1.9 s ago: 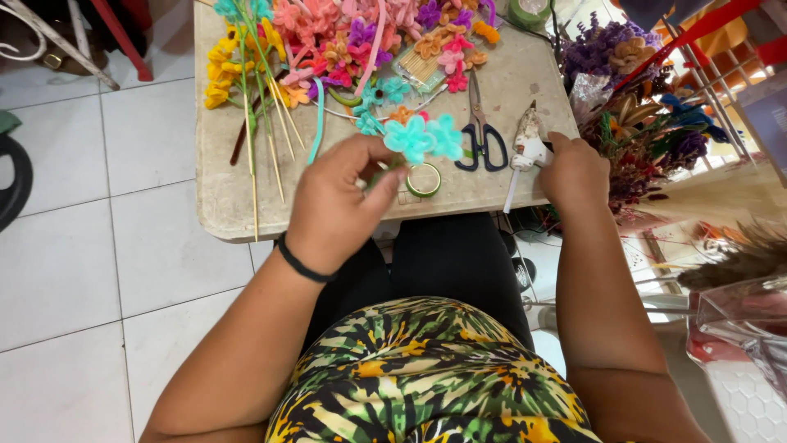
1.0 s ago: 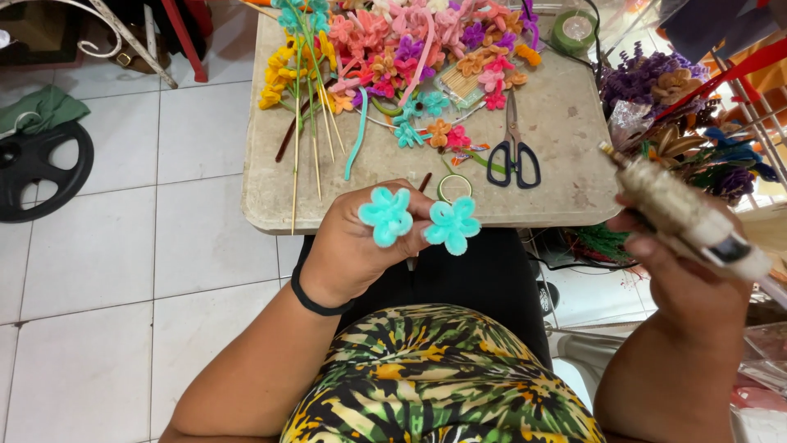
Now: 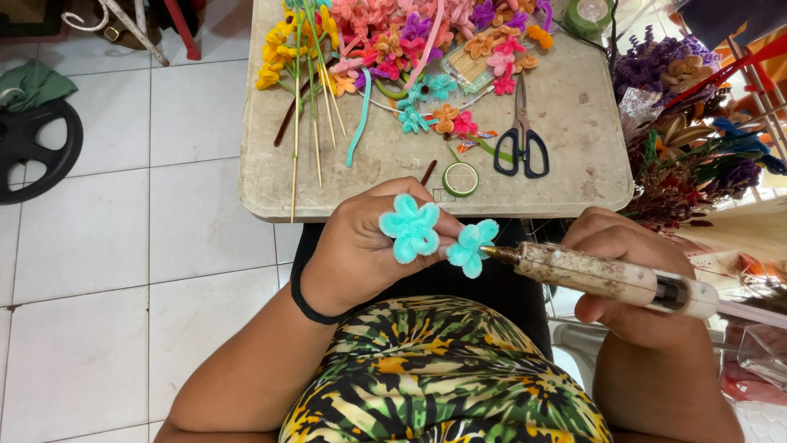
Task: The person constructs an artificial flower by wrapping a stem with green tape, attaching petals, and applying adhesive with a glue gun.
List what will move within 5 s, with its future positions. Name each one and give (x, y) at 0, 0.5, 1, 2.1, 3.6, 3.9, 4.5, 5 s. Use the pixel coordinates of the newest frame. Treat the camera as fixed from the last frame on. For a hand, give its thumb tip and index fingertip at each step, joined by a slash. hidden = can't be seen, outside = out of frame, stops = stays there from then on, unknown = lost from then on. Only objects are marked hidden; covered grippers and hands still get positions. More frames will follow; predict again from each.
stem with two turquoise flowers: (439, 239) (438, 240) (437, 244) (439, 244) (443, 246) (442, 240) (438, 240) (368, 233)
white hot glue gun: (605, 278) (605, 277) (605, 278) (615, 284) (625, 290) (619, 288) (612, 273) (650, 133)
left hand: (452, 249)/(452, 238) (454, 252)/(458, 234) (455, 254)/(459, 234) (453, 254)/(460, 229) (459, 256)/(463, 235) (456, 245)/(459, 225) (453, 244)/(457, 232) (390, 239)/(389, 219)
right hand: (583, 314)/(568, 269) (576, 314)/(571, 272) (574, 315)/(577, 275) (582, 319)/(575, 268) (593, 322)/(585, 268) (583, 323)/(578, 261) (580, 305)/(586, 252) (616, 150)/(659, 116)

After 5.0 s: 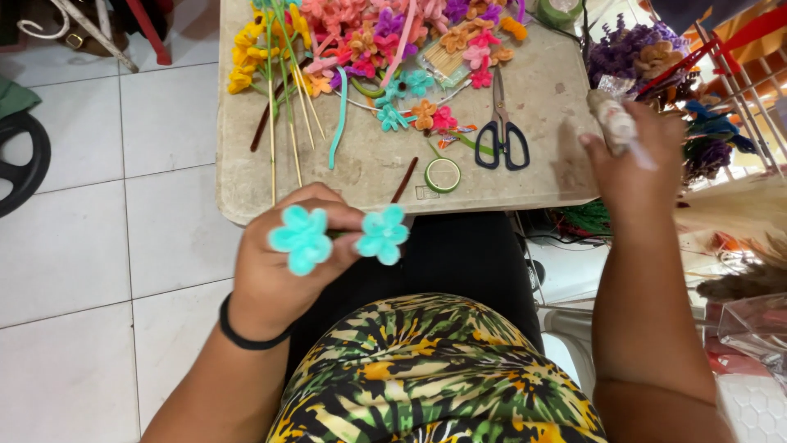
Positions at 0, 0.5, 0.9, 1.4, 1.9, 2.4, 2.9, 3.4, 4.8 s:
stem with two turquoise flowers: (341, 237) (293, 219) (310, 231) (320, 232) (326, 233) (349, 230) (378, 232) (395, 247) (403, 261)
white hot glue gun: (614, 123) (527, 147) stops
small brown pipe-cleaner flower center: (427, 132) (427, 132) (415, 135) (404, 137) (396, 140) (416, 144) (397, 248) (374, 262) hidden
left hand: (363, 242)/(361, 222) (321, 230)/(317, 206) (332, 241)/(330, 221) (341, 245)/(336, 224) (345, 247)/(344, 225) (367, 245)/(367, 223) (393, 245)/(388, 227) (408, 259)/(412, 241) (404, 261)/(416, 254)
right hand: (587, 139)/(626, 104) (563, 157)/(568, 128) (427, 142)/(406, 135) (424, 136)/(421, 131) (405, 140)/(420, 135) (443, 140)/(446, 139) (453, 239)/(450, 231) (445, 252)/(438, 246) (437, 267)/(427, 217)

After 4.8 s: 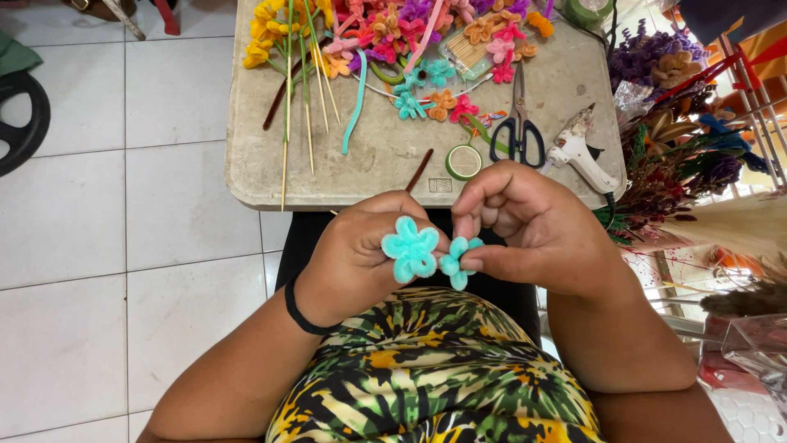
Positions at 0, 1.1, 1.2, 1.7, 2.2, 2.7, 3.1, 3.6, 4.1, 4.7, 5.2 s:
stem with two turquoise flowers: (433, 255) (389, 187) (389, 181) (399, 231) (410, 223) (407, 220) (414, 228) (420, 232) stops
white hot glue gun: (577, 151) (577, 151) (577, 151) (590, 145) (608, 150) (634, 291) (548, 305) (550, 304) (550, 302) (555, 300) (570, 305)
small brown pipe-cleaner flower center: hidden (417, 180) (414, 172) (384, 201) (410, 187) (391, 191) (398, 201) (405, 205) stops
left hand: (435, 255)/(447, 248) (382, 211)/(398, 197) (373, 207)/(398, 196) (399, 261)/(407, 242) (392, 251)/(411, 238) (406, 249)/(415, 226) (415, 254)/(424, 232) (422, 256)/(433, 236) stops
right hand: (468, 264)/(462, 212) (560, 161)/(580, 133) (571, 159)/(598, 138) (576, 175)/(597, 145) (573, 169)/(601, 151) (572, 294)/(580, 265) (529, 307)/(517, 281) (536, 310)/(522, 287) (540, 309)/(529, 285) (542, 303)/(536, 282) (549, 306)/(539, 282)

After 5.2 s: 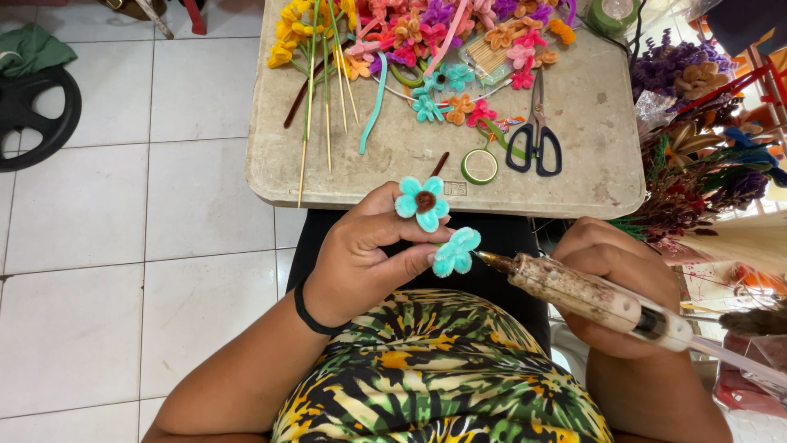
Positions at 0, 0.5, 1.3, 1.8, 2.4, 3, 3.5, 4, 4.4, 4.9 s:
stem with two turquoise flowers: (439, 226) (440, 224) (363, 186) (304, 177) (328, 200) (341, 198) (343, 199) (401, 205) (438, 222) (444, 230)
white hot glue gun: (588, 298) (595, 306) (732, 131) (578, 149) stops
small brown pipe-cleaner flower center: (425, 201) (425, 198) (350, 163) (285, 153) (312, 177) (326, 173) (328, 173) (392, 176) (435, 191) (444, 198)
small brown pipe-cleaner flower center: (440, 79) (440, 79) (440, 79) (440, 79) hidden hidden hidden (485, 164) (461, 254) (460, 258)
left hand: (438, 252)/(447, 231) (439, 249)/(448, 228) (366, 213)/(366, 195) (318, 208)/(318, 190) (335, 229)/(337, 210) (347, 228)/(349, 209) (348, 231)/(353, 212) (400, 236)/(408, 223) (429, 252)/(440, 236) (437, 257)/(448, 238)
right hand: (564, 306)/(554, 283) (570, 312)/(557, 285) (675, 141)/(693, 113) (596, 161)/(601, 137) (449, 98)/(440, 89) (458, 88)/(450, 89) (446, 98)/(442, 95) (494, 171)/(497, 160) (485, 247)/(467, 244) (474, 261)/(468, 245)

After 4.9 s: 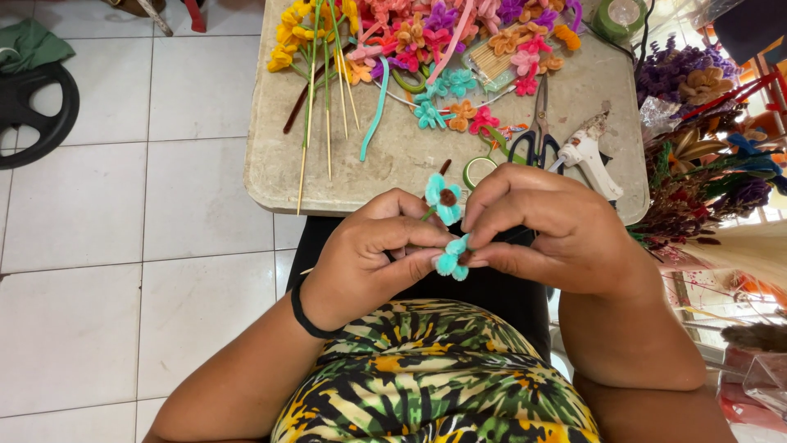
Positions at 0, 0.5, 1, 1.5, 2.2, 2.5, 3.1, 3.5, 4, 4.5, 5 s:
stem with two turquoise flowers: (448, 229) (448, 232) (451, 225) (447, 224) (441, 218) (436, 211) (459, 231) (459, 232) (455, 229) (447, 227) (458, 236)
small brown pipe-cleaner flower center: (448, 197) (444, 205) (448, 194) (439, 197) (430, 194) (430, 179) (454, 202) (455, 204) (451, 202) (451, 194) (495, 233)
small brown pipe-cleaner flower center: (465, 257) (465, 255) (464, 252) (464, 250) (455, 242) (451, 238) (464, 253) (471, 262) (470, 258) (446, 255) (424, 229)
left hand: (440, 256)/(452, 237) (439, 256)/(456, 241) (443, 250)/(455, 236) (442, 247)/(453, 230) (438, 239)/(449, 223) (435, 241)/(444, 226) (449, 256)/(462, 242) (450, 255)/(462, 243) (448, 255)/(462, 240) (430, 253)/(447, 244) (434, 246)/(461, 236)
right hand: (478, 260)/(472, 244) (465, 257)/(472, 231) (470, 257)/(471, 215) (485, 256)/(479, 216) (465, 249)/(469, 237) (670, 220)/(618, 221) (472, 263)/(480, 200) (482, 266)/(481, 213) (490, 253)/(486, 242) (678, 245)/(618, 270) (426, 300)/(427, 282)

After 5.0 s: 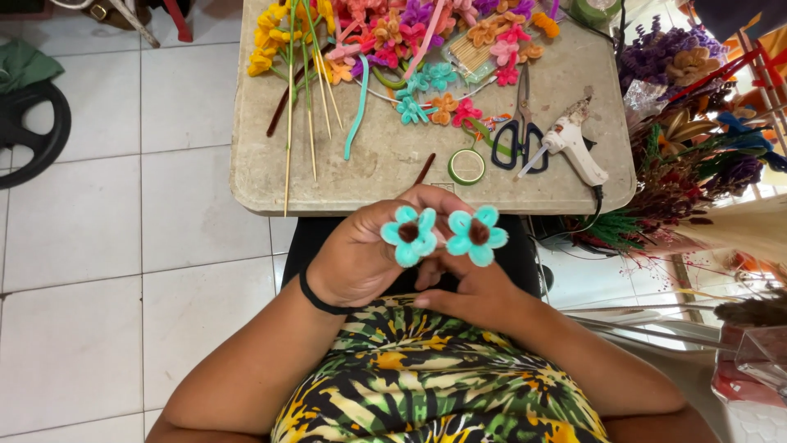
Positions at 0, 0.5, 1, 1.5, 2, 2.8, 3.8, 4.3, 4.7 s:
stem with two turquoise flowers: (443, 236) (484, 235) (483, 250) (462, 253) (454, 224) (450, 146) (468, 138) (461, 167) (429, 143)
small brown pipe-cleaner flower center: (478, 231) (517, 222) (525, 242) (519, 241) (506, 210) hidden hidden hidden hidden
small brown pipe-cleaner flower center: (408, 231) (455, 238) (447, 245) (412, 251) (408, 212) (481, 147) (455, 145) (459, 188) (423, 134)
left hand: (413, 249)/(440, 237) (449, 269)/(461, 245) (449, 267)/(448, 267) (448, 277)/(455, 268) (435, 251)/(449, 236) (475, 251)/(494, 240) (466, 238)/(474, 198) (447, 217)/(441, 189) (434, 207)/(436, 196)
right hand: (417, 302)/(418, 283) (412, 283)/(404, 279) (412, 281)/(402, 282) (407, 289)/(400, 290) (410, 277)/(402, 279) (435, 220)/(432, 219) (448, 227)/(442, 221) (436, 237)/(431, 233) (513, 295)/(507, 266)

